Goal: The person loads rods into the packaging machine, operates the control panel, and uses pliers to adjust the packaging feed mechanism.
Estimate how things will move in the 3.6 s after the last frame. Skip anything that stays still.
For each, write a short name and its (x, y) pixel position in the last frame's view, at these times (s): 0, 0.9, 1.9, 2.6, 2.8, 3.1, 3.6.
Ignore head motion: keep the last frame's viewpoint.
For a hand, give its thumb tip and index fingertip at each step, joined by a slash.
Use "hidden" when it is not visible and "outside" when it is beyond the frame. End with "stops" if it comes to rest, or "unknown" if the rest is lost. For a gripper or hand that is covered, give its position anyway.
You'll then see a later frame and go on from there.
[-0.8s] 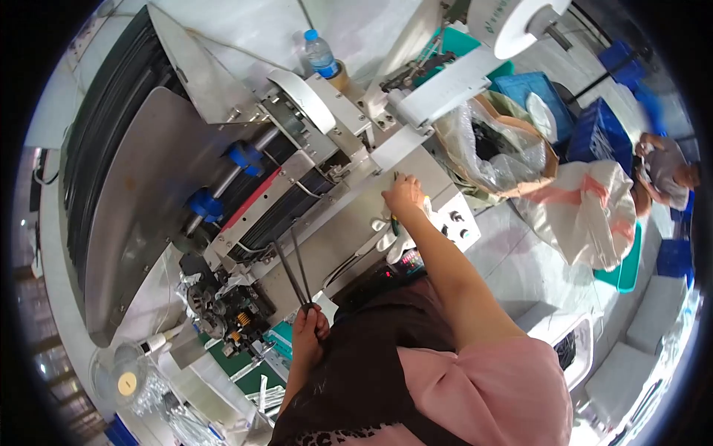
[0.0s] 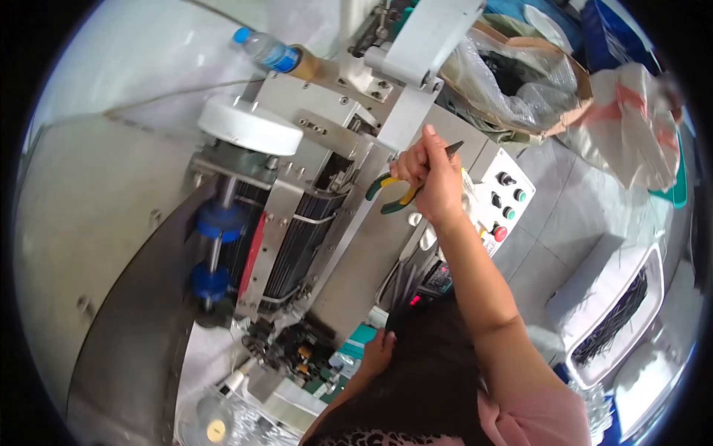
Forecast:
green and yellow handled pliers: (414, 178) (400, 171) (415, 167) (398, 164) (447, 159) (403, 172) (440, 266)
bunch of thin black rods: (399, 297) (388, 308) (386, 309) (390, 310) (389, 313) (390, 312) (393, 293)
left hand: (392, 335)/(388, 338) (370, 337)/(366, 335) (369, 341)/(366, 342) (370, 338)/(366, 341) (369, 341)/(366, 343) (371, 340)/(366, 338) (385, 336)/(387, 342)
right hand: (430, 126)/(425, 161) (423, 123)/(408, 153) (430, 127)/(413, 151) (414, 120)/(400, 142) (485, 121)/(453, 139) (405, 128)/(400, 154) (437, 240)/(436, 243)

